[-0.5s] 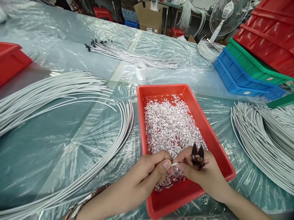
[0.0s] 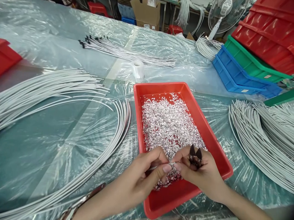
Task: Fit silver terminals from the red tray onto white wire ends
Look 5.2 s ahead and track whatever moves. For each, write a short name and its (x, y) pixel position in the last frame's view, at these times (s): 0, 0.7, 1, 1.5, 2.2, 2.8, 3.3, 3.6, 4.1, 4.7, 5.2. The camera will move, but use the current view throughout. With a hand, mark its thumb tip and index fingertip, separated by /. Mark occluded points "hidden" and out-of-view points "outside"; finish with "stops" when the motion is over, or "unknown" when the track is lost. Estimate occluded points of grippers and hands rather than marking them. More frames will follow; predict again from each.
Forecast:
dark thread snips: (195, 159) (193, 155) (192, 155) (193, 157) (192, 154) (195, 147) (195, 149) (196, 150) (194, 150) (192, 154) (192, 156)
white wire: (83, 197) (90, 193) (90, 193) (94, 188) (97, 186) (69, 203) outside outside outside hidden hidden
left hand: (169, 165)/(165, 175) (169, 164)/(168, 187) (169, 164)/(167, 188) (171, 170)/(167, 178) (169, 164)/(168, 184) (167, 158)/(167, 179) outside/(186, 212) outside (124, 201)/(124, 193) outside (75, 191)/(93, 178)
right hand: (175, 166)/(174, 166) (174, 165)/(175, 166) (173, 166)/(174, 167) (174, 168)/(175, 168) (174, 163)/(175, 163) (183, 146)/(181, 159) (182, 149)/(180, 159) (182, 151)/(181, 161) (179, 152)/(189, 167) (181, 156)/(176, 163) (182, 157)/(177, 165)

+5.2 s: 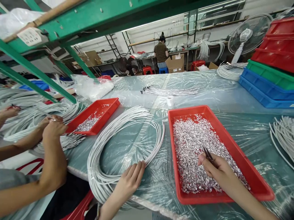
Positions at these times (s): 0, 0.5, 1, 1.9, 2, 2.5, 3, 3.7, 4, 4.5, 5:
dark thread snips: (209, 158) (209, 157) (210, 155) (206, 162) (204, 162) (203, 164) (203, 167) stops
white wire: (154, 153) (167, 149) (197, 153) (194, 157) (194, 158) (195, 162) (195, 165) (195, 168) stops
left hand: (139, 170)/(146, 166) (163, 152)/(164, 161) (198, 156)/(195, 169) (193, 156)/(194, 172) (194, 158)/(194, 173) (194, 160)/(193, 176) (193, 163)/(192, 176) (192, 168)/(190, 176) (192, 167)/(191, 175) (191, 170)/(190, 176) (193, 167)/(193, 178)
right hand: (200, 155)/(199, 166) (199, 155)/(199, 166) (211, 153)/(204, 167) (197, 163)/(200, 169) (196, 165)/(199, 170) (195, 167)/(196, 171) stops

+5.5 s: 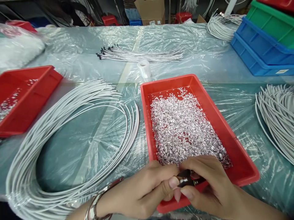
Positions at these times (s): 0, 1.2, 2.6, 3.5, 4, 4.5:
dark thread snips: (190, 179) (207, 187) (203, 175) (199, 170) (202, 168) (200, 166)
white wire: (179, 182) (179, 179) (128, 175) (131, 171) stops
left hand: (178, 181)/(172, 201) (178, 175)/(171, 203) (175, 194)/(174, 211) (183, 189)/(180, 204) (180, 184)/(184, 194) (178, 185)/(182, 195)
right hand: (182, 190)/(180, 179) (185, 187)/(180, 177) (188, 188)/(195, 193) (183, 180)/(191, 186) (185, 179)/(190, 183) (184, 176)/(190, 184)

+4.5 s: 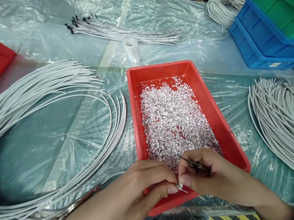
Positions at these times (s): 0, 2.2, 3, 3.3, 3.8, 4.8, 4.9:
dark thread snips: (197, 166) (191, 149) (192, 150) (205, 150) (207, 160) (189, 164) (189, 165)
white wire: hidden hidden (118, 160) (155, 131) (101, 206) (110, 191) (110, 190)
left hand: (171, 187)/(176, 198) outside (101, 191)/(113, 193) (158, 146)/(155, 163) (169, 164)/(184, 165) (173, 170)/(173, 187) (173, 170)/(173, 187)
right hand: (178, 178)/(185, 186) (178, 152)/(180, 150) (179, 151)/(182, 154) (189, 146)/(190, 153) (192, 165)/(189, 160) (176, 173)/(179, 163) (176, 173)/(179, 164)

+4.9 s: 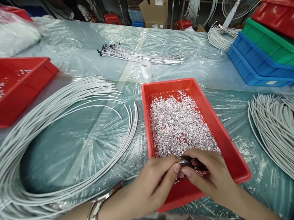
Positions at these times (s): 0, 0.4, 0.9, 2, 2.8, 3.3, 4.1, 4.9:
dark thread snips: (192, 163) (192, 163) (191, 163) (193, 165) (194, 165) (204, 163) (205, 166) (202, 163)
white wire: (130, 178) (130, 178) (130, 176) (132, 173) (130, 172) (130, 173) (130, 172) (134, 169)
left hand: (179, 167)/(179, 182) (178, 167)/(178, 181) (179, 168)/(180, 180) (180, 170)/(177, 182) (179, 171)/(176, 183) (180, 173)/(185, 178) (182, 174)/(187, 183) (178, 178)/(186, 176)
right hand: (182, 168)/(184, 162) (181, 167)/(183, 161) (178, 168)/(183, 165) (181, 171)/(184, 171) (181, 172)/(184, 173) (186, 185)/(186, 163) (189, 168)/(197, 175) (185, 169)/(193, 174)

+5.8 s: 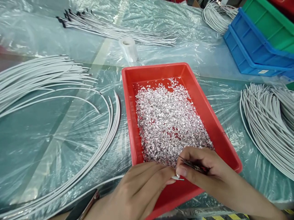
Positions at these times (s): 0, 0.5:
left hand: (161, 184)/(175, 175) (159, 178)/(174, 171)
right hand: (176, 172)/(184, 178) (175, 164)/(182, 175)

